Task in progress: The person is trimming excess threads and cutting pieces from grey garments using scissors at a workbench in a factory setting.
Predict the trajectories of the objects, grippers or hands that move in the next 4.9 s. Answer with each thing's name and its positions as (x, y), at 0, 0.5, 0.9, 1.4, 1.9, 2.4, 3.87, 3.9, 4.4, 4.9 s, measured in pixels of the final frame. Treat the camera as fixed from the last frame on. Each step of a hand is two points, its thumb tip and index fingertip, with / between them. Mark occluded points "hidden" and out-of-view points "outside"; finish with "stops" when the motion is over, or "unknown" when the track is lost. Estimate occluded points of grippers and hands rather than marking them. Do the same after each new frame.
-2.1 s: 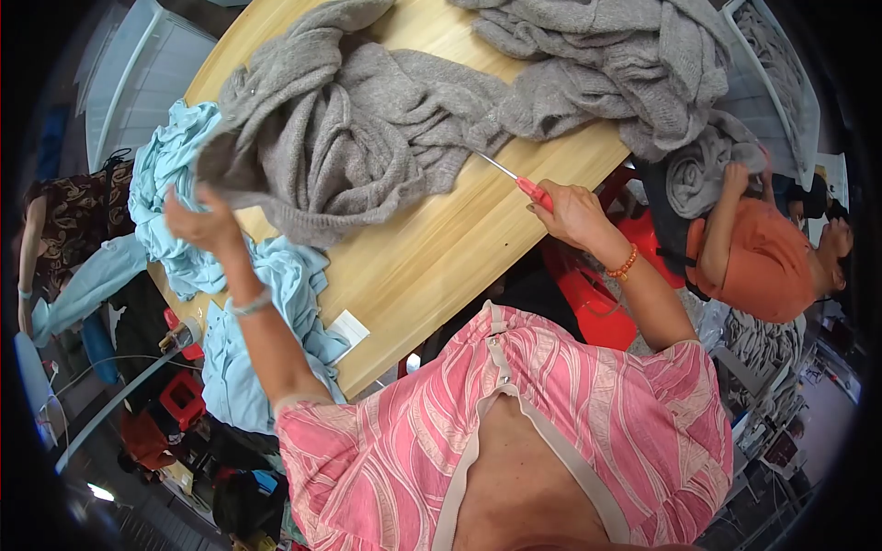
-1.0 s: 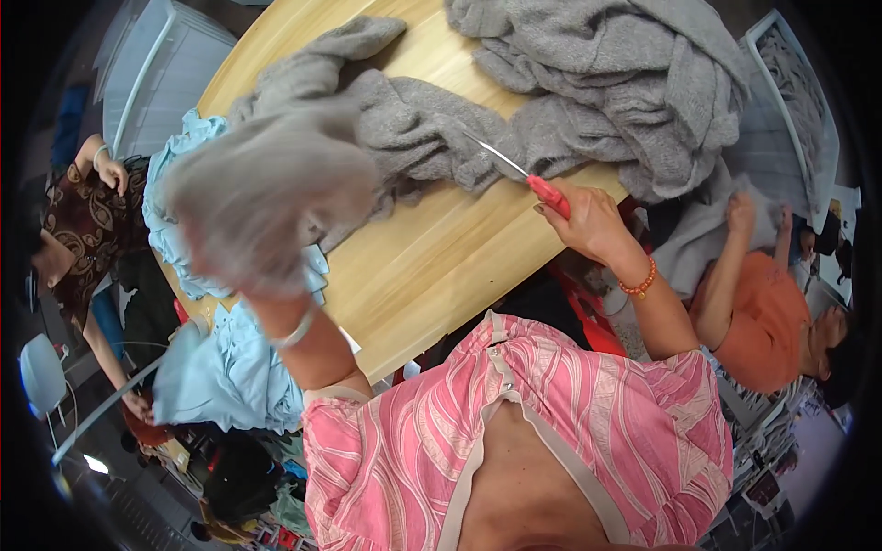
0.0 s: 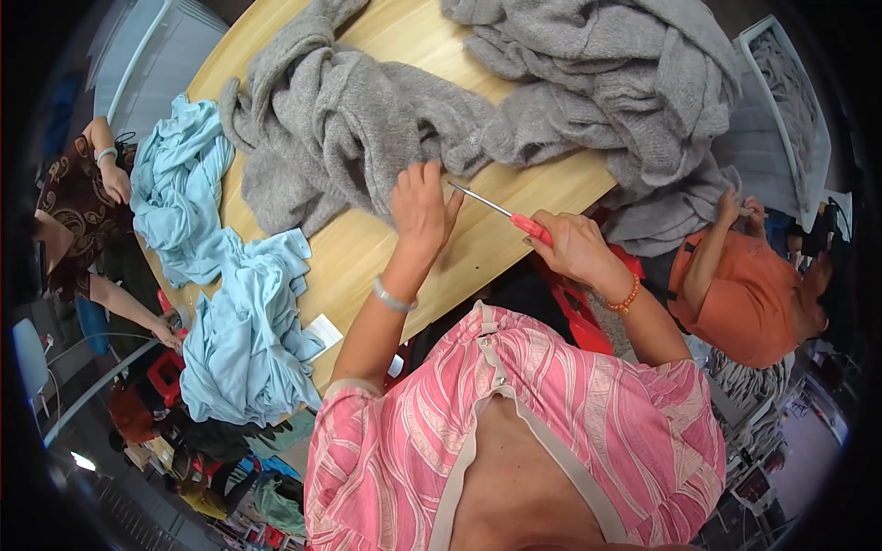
red-handled thread trimming scissors: (520, 222) (525, 217) (467, 221) (471, 232) (491, 226) (440, 206) (515, 237) (509, 233) (523, 204) (510, 251)
grey knit cardigan: (351, 131) (343, 125) (335, 137) (333, 134) (329, 131) (324, 92) (334, 148) (334, 152) (330, 163) (334, 166)
left hand: (450, 192)/(427, 161) (354, 161)/(363, 146) (347, 173)/(362, 157) (372, 177)/(386, 168) (386, 189)/(381, 182) (298, 137)/(288, 117) (430, 228)/(434, 197) (431, 230)/(434, 200) (437, 265)/(440, 246) (431, 213)/(420, 182)
right hand: (533, 240)/(544, 230) (537, 237)/(546, 226) (493, 242)/(501, 227) (495, 251)/(504, 234) (506, 244)/(516, 230) (468, 215)/(466, 205) (534, 251)/(527, 227) (526, 250)/(521, 225) (529, 225)/(534, 207) (526, 272)/(531, 252)

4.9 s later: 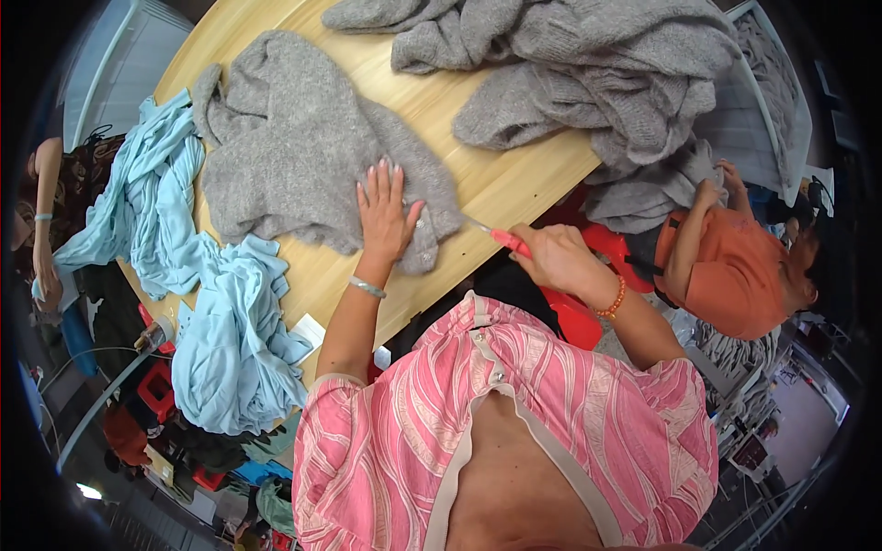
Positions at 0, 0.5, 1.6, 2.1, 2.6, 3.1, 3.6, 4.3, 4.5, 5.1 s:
red-handled thread trimming scissors: (500, 237) (473, 239) (500, 180) (517, 186) (539, 169) (532, 166) (486, 223) (457, 178) (468, 217) (467, 249)
grey knit cardigan: (310, 158) (315, 163) (307, 163) (292, 166) (183, 147) (347, 156) (349, 155) (348, 153) (354, 156) (357, 159)
left hand: (414, 201)/(401, 170) (390, 175)/(384, 170) (251, 201)/(251, 201) (381, 230)/(389, 204) (100, 214)/(90, 177) (406, 258)/(373, 241) (381, 181)/(384, 179) (374, 154)/(375, 157) (374, 164)/(376, 171) (391, 215)/(383, 212)
right hand: (518, 257)/(522, 237) (494, 252)/(498, 236) (511, 202)/(518, 189) (526, 205)/(533, 191) (544, 191)/(552, 176) (537, 187)/(543, 172) (508, 237)/(512, 221) (481, 203)/(488, 187) (492, 229)/(499, 216) (489, 258)/(499, 249)

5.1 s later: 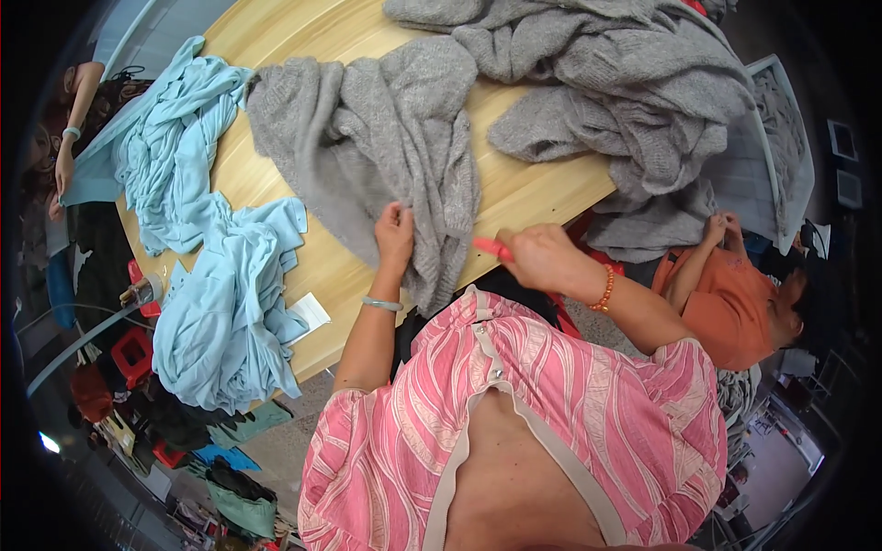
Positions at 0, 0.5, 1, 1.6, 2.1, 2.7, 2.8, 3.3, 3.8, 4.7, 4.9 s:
red-handled thread trimming scissors: (485, 245) (474, 223) (483, 198) (648, 126) (769, 102) (714, 100) (715, 111) (722, 130) (718, 127) (726, 93) (616, 168)
grey knit cardigan: (379, 152) (372, 153) (378, 148) (457, 70) (651, 63) (619, 75) stops
grey knit cardigan: hidden hidden hidden hidden outside outside outside outside outside (419, 169) (432, 161)
grey knit cardigan: hidden hidden outside outside outside outside outside outside outside (313, 79) outside
left hand: (407, 209)/(400, 204) (402, 213)/(399, 215) (381, 196)/(332, 190) outside/(530, 1) outside outside outside outside outside (363, 135)/(329, 124) (383, 120)/(330, 83)
right hand: (506, 256)/(515, 249) (494, 256)/(503, 245) (498, 220)/(498, 217) (636, 141)/(637, 114) (760, 95)/(761, 84) (703, 99)/(706, 96) (701, 110)/(706, 108) (706, 130)/(710, 130) (705, 130)/(712, 123) (707, 98)/(714, 87) (600, 178)/(609, 158)

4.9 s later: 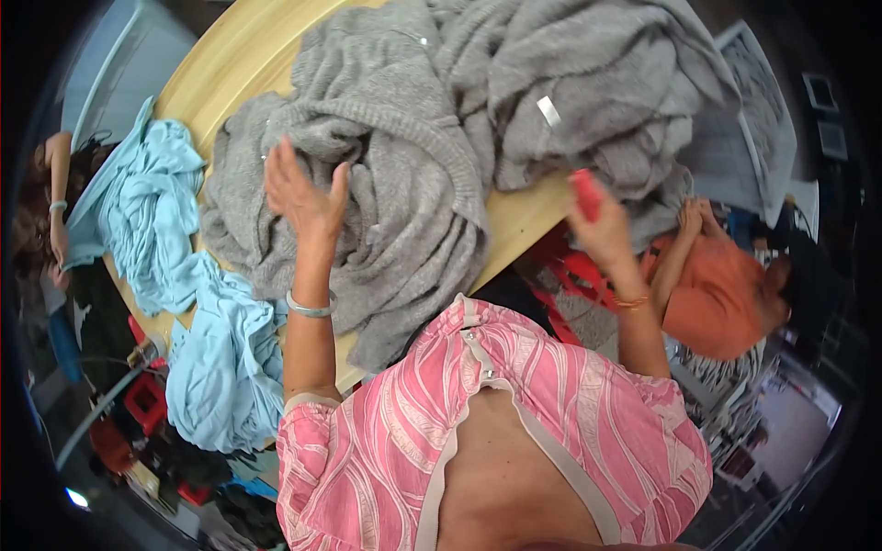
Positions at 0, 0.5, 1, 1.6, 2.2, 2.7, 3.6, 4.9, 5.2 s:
red-handled thread trimming scissors: (584, 187) (495, 206) (470, 88) (485, 201) (472, 200) (450, 206) (466, 205) (488, 200) (468, 213)
grey knit cardigan: (393, 214) (416, 234) (379, 200) (373, 207) (368, 212) (369, 212) (376, 218) (410, 249) (415, 249)
left hand: (343, 172)/(285, 143) (364, 100)/(378, 86) (178, 66)/(185, 53) (393, 157)/(374, 114) (355, 113)/(339, 81) (369, 155)/(359, 114) (363, 125)/(335, 100) (388, 200)/(373, 170) (408, 214)/(399, 183)
right hand: (569, 200)/(577, 176) (495, 226)/(501, 205) (464, 131)/(464, 112) (498, 220)/(507, 206) (480, 223)/(489, 207) (470, 224)/(481, 210) (480, 226)/(491, 213) (499, 222)/(504, 203) (483, 231)/(490, 215)

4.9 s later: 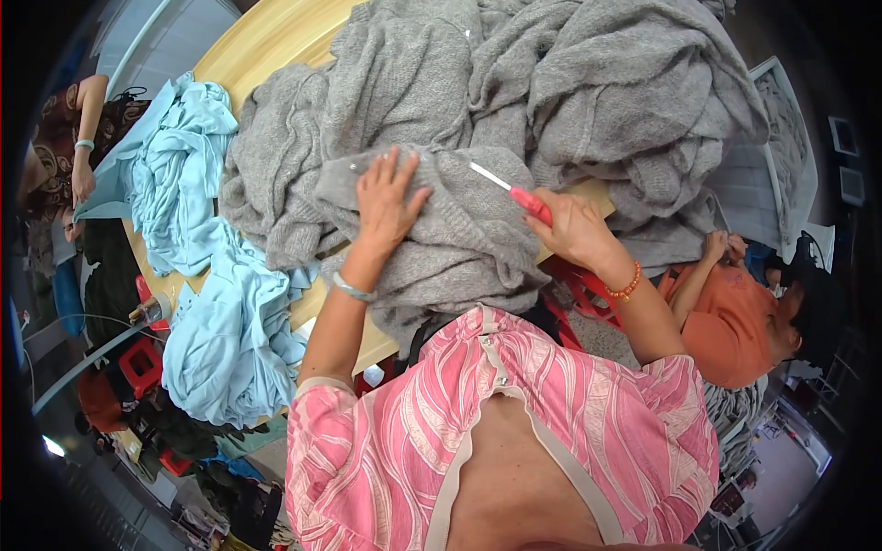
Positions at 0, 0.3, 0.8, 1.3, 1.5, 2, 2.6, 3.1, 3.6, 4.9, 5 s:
red-handled thread trimming scissors: (521, 197) (501, 207) (485, 190) (492, 225) (469, 233) (467, 253) (492, 250) (531, 236) (528, 238) (707, 233) (699, 223)
grey knit cardigan: (441, 234) (448, 237) (444, 241) (441, 230) (446, 231) (450, 228) (447, 233) (454, 246) (441, 232) (652, 83) (636, 81)
left hand: (422, 187)/(411, 156) (439, 205)/(433, 172) (442, 202)/(438, 172) (352, 193)/(340, 181) (367, 190)/(365, 183) (367, 201)/(349, 198) (380, 212)/(372, 198) (427, 202)/(425, 187) (495, 277)/(512, 230) (685, 81)/(686, 40) (653, 78)/(656, 40)
right hand: (530, 219)/(537, 201) (513, 226)/(522, 212) (494, 210)/(506, 202) (509, 240)/(519, 226) (492, 248)/(500, 234) (490, 266)/(496, 250) (515, 265)/(523, 250) (547, 257)/(556, 244) (524, 269)/(529, 244) (694, 229)/(695, 217) (686, 224)/(685, 212)

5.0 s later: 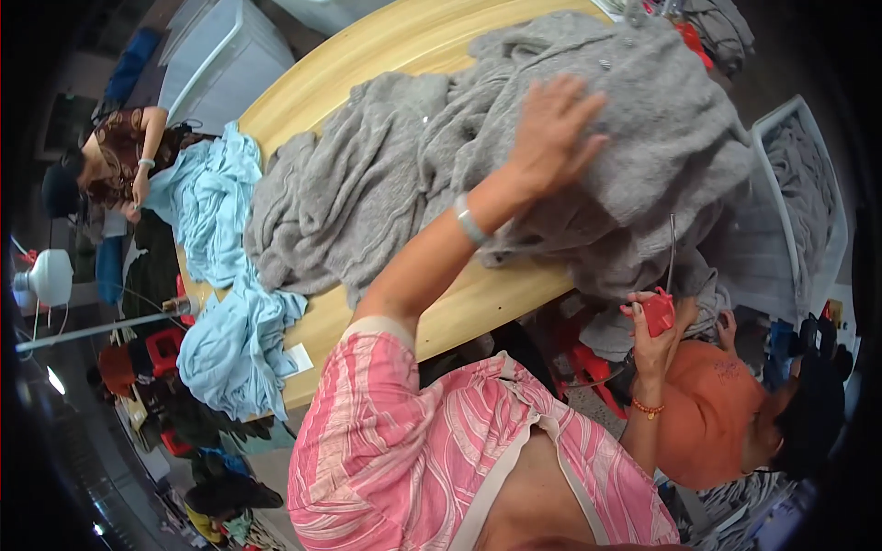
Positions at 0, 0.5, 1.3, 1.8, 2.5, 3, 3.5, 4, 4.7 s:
red-handled thread trimming scissors: (660, 304) (494, 299) (473, 290) (500, 282) (439, 291) (457, 306) (481, 308) (495, 337) (492, 346)
grey knit cardigan: (345, 186) (350, 197) (365, 260) (339, 257) (384, 253) (385, 239) (353, 264) (370, 274) (373, 272)
left hand: (594, 143)/(590, 98) (361, 259)/(363, 248) (337, 245)/(336, 225) (421, 318)/(422, 304) (299, 190)/(293, 175) (296, 185)/(293, 178) (367, 360)/(372, 326) (374, 259)/(367, 243) (429, 238)/(427, 219)
right hand: (641, 305)/(645, 292) (494, 314)/(495, 294) (472, 308)/(473, 284) (498, 300)/(494, 277) (439, 312)/(437, 287) (447, 327)/(453, 302) (478, 326)/(484, 301) (494, 353)/(498, 330) (494, 364)/(504, 340)

